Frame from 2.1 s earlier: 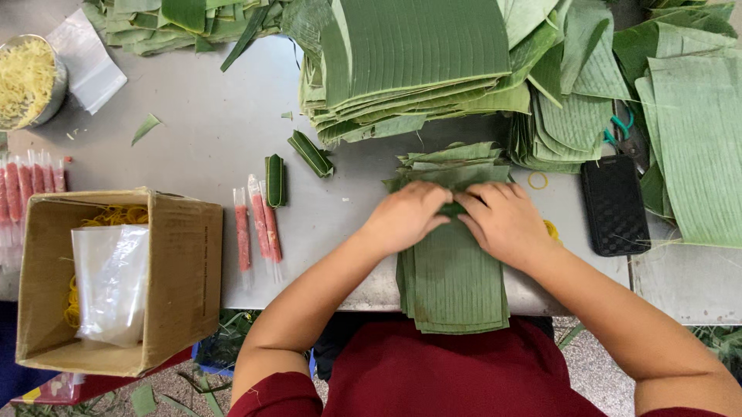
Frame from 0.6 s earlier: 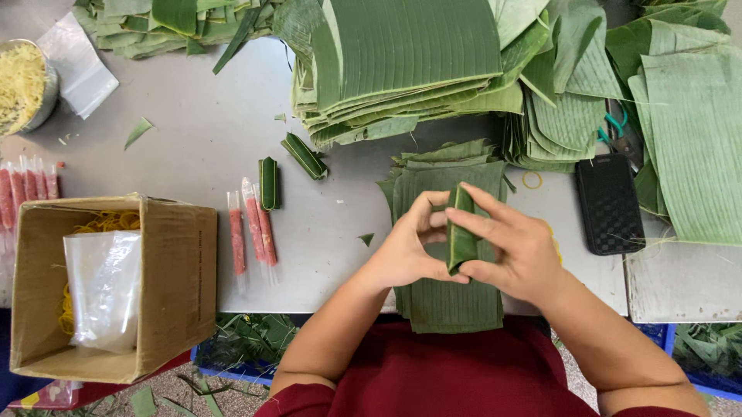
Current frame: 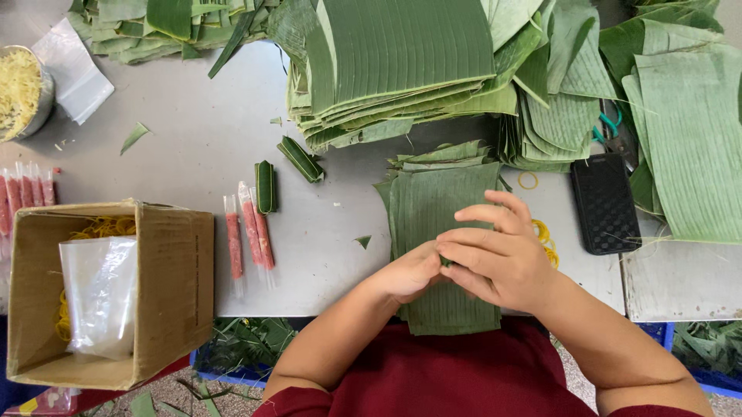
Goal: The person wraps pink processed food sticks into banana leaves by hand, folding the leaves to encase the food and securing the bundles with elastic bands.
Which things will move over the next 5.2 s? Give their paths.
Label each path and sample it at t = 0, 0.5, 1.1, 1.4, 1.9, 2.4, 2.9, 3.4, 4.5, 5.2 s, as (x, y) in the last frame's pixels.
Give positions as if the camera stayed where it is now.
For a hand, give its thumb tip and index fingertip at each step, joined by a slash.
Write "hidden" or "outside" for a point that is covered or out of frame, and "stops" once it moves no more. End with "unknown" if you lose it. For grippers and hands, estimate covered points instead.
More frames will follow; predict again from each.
rolled banana leaf parcel: (445, 257) (469, 277) (454, 258) (457, 264) (455, 259) (451, 261) (372, 222) (404, 269) (274, 192) (265, 190)
yellow elastic band: (527, 180) (527, 180) (515, 193) (509, 200) (499, 211) (456, 233) (400, 260) hidden hidden hidden
dark green banana leaf sheet: (406, 49) (406, 49) (406, 49) (406, 49) (406, 49) (406, 49) (406, 49) (406, 49) (394, 41) (411, 97)
left hand: (435, 257)/(484, 253) (455, 309)/(473, 240) (466, 298)/(448, 215) (465, 304)/(452, 218) (462, 300)/(453, 212) (447, 294)/(438, 217) (382, 248)/(390, 189) (437, 288)/(389, 231) (301, 209)/(267, 177) (308, 210)/(345, 154)
right hand: (447, 268)/(445, 249) (488, 240)/(474, 232) (516, 191)/(520, 178) (524, 191)/(530, 183) (509, 208)/(512, 203) (485, 235)/(473, 253) (442, 297)/(441, 289) (441, 264)/(421, 217) (366, 112)/(384, 70) (497, 169)/(502, 137)

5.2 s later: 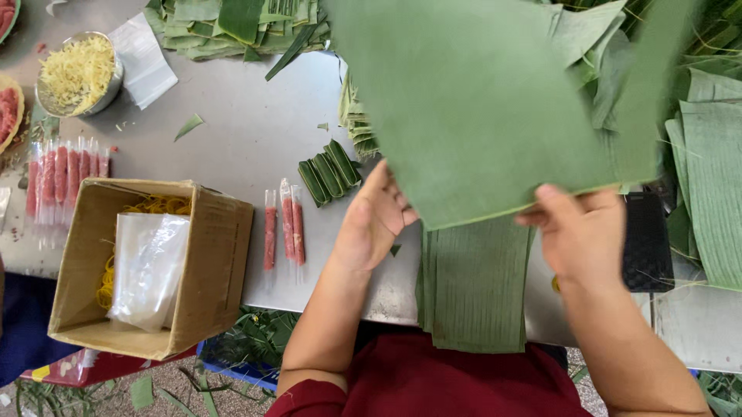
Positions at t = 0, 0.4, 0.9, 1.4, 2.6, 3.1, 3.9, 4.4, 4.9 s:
dark green banana leaf sheet: (475, 110) (431, 163) (488, 256) (483, 269) (483, 269) (483, 269) (483, 269) (483, 269) hidden
pale green banana leaf sheet: hidden (481, 57) (481, 57) (481, 57) (481, 57) (481, 57) (496, 146) (453, 246) (494, 243)
left hand: (366, 201)/(403, 156) (376, 183)/(387, 174) (461, 263)/(438, 210) (410, 224)/(417, 209) (331, 204)/(334, 188) (281, 288)/(279, 266) (352, 195)/(370, 179) (397, 261)/(398, 245) (326, 274)/(318, 249)
right hand: (544, 189)/(552, 159) (505, 221)/(505, 240) (668, 270)/(644, 281) (498, 249)/(475, 244) (535, 214)/(518, 226) (424, 132)/(431, 116) (513, 237)/(494, 229) (458, 268)/(470, 214) (455, 261)/(462, 221)

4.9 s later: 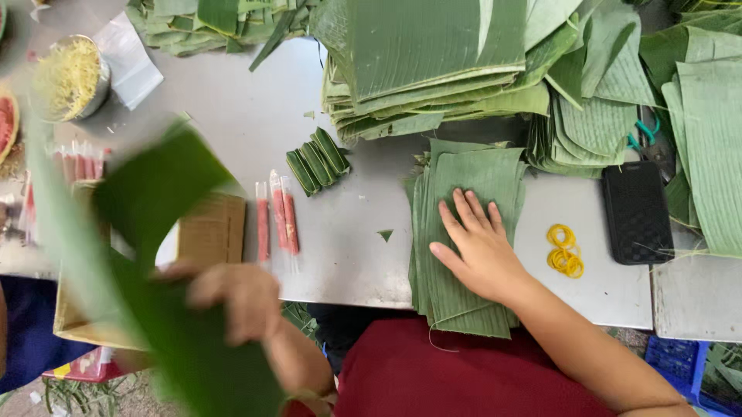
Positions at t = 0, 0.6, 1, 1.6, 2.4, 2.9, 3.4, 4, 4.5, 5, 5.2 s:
rolled banana leaf parcel: hidden hidden hidden hidden hidden hidden hidden (445, 273) (463, 264) (469, 227) (465, 227)
pink food stick in plastic: (262, 227) (262, 227) (262, 227) (262, 227) (262, 227) (262, 227) (262, 227) (262, 227) (262, 227) (269, 205) (368, 241)
pale green banana leaf sheet: (473, 226) (481, 156) stops
dark banana leaf with pale stripe: (438, 44) (438, 44) (438, 44) (438, 44) (408, 6) (389, 137) (447, 42) (472, 79) stops
left hand: (305, 266)/(296, 243) (351, 231)/(350, 212) (302, 218)/(301, 209) (167, 255)/(190, 222) (297, 203)/(321, 169) (352, 172)/(371, 158) (190, 243)/(164, 209) (431, 237)/(458, 240) (442, 279)/(440, 265) (273, 214)/(247, 191) (374, 252)/(371, 248)
right hand: (439, 247)/(444, 207) (469, 235)/(475, 199) (481, 225)/(466, 231) (464, 198)/(476, 207) (442, 60)/(439, 46) (453, 170)/(421, 161) (490, 107)/(460, 72) (453, 295)/(439, 259) (475, 265)/(463, 251) (454, 279)/(447, 252) (462, 263)/(453, 226)

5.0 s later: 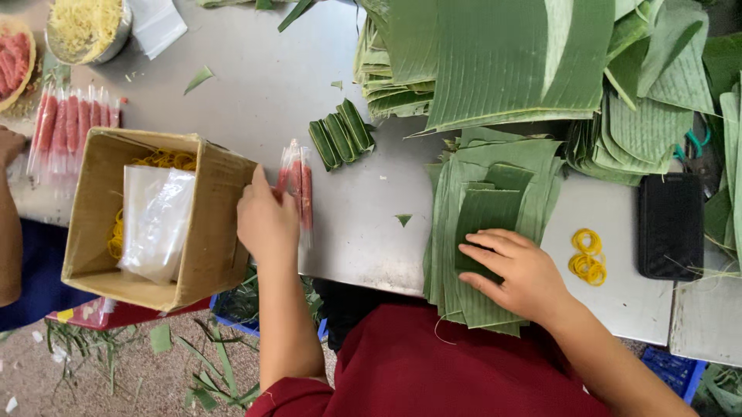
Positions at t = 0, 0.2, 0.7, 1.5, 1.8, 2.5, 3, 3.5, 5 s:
rolled banana leaf parcel: (488, 226) (486, 226) (486, 230) (486, 232) (484, 217) (494, 278) (492, 249) (495, 231) (476, 245)
pink food stick in plastic: (283, 182) (384, 230) (482, 248) hidden hidden hidden hidden hidden hidden
left hand: (287, 192)/(262, 166) (389, 242)/(386, 238) (451, 242)/(442, 248) (478, 254)/(477, 236) (478, 226)/(476, 216) (487, 299)/(480, 288) (486, 246)/(483, 223) (485, 242)/(481, 227) (487, 252)/(496, 217)
right hand: (466, 277)/(462, 249) (479, 262)/(473, 224) (508, 253)/(521, 263) (496, 254)/(496, 233) (500, 240)/(489, 226) (507, 316)/(496, 263) (496, 281)/(497, 255) (498, 258)/(496, 241) (494, 234)/(492, 199)

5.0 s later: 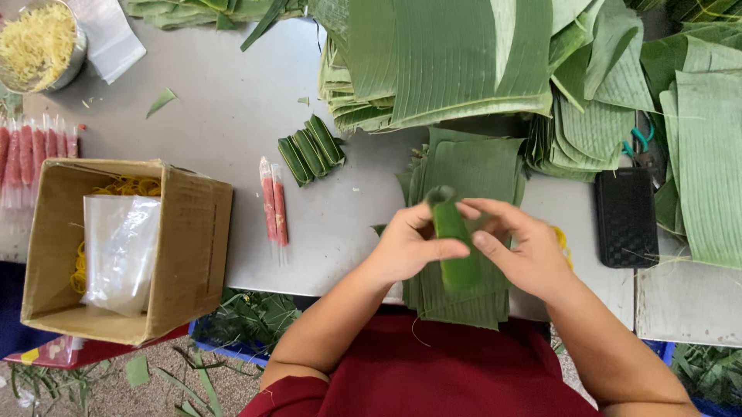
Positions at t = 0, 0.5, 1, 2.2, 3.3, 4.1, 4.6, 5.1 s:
rolled banana leaf parcel: (454, 243) (468, 253) (455, 285) (503, 280) (469, 284) (428, 250) (441, 236) (385, 230)
yellow elastic band: hidden hidden hidden hidden (486, 240) (430, 248) (460, 247) hidden
left hand: (465, 250)/(472, 215) (455, 310)/(459, 198) (449, 295)/(473, 235) (493, 314)/(511, 242) (448, 319)/(466, 236) (456, 269)/(396, 219) (460, 279)/(429, 192) (396, 272)/(374, 186)
right hand: (471, 232)/(468, 197) (472, 292)/(473, 213) (443, 303)/(433, 270) (558, 243)/(516, 243) (500, 228)/(491, 237) (502, 228)/(463, 202) (464, 271)/(438, 222) (459, 190)/(459, 184)

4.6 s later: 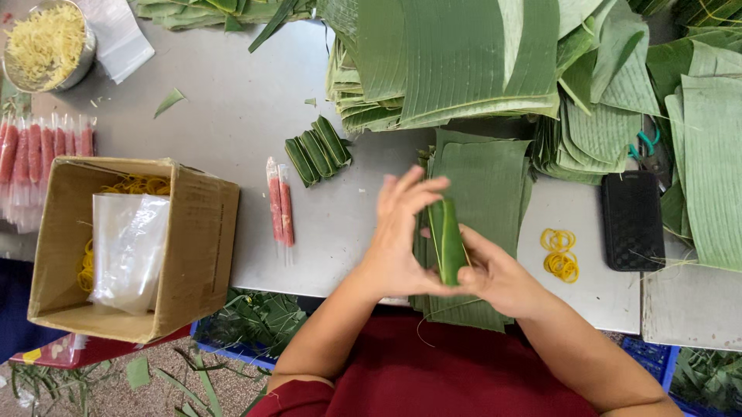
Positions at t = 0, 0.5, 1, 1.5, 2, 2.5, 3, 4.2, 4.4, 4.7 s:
rolled banana leaf parcel: (446, 241) (391, 234) (298, 168) (295, 175) (295, 175) (295, 175) (295, 175) hidden hidden hidden
dark banana leaf with pale stripe: (481, 60) (481, 60) (467, 43) (424, 161) (231, 147) (710, 131) (734, 154) (734, 212) stops
green banana leaf sheet: (381, 49) (381, 49) (381, 49) (381, 49) (381, 49) (381, 49) (433, 45) (425, 22) (218, 2) (342, 94)
left hand: (465, 283)/(436, 196) (402, 275)/(381, 190) (331, 190)/(316, 156) (401, 188)/(408, 173) (280, 166)/(278, 158) (417, 133)/(422, 114) (402, 134)/(413, 109) (423, 20)/(407, 14) outside (377, 192)/(369, 174)
right hand: (469, 275)/(443, 227) (465, 195)/(465, 189) (496, 119)/(475, 96) (477, 200)/(466, 189) (536, 235)/(515, 229) outside/(735, 193) outside (433, 73)/(440, 61) (425, 72)/(438, 65) (486, 88)/(442, 63)

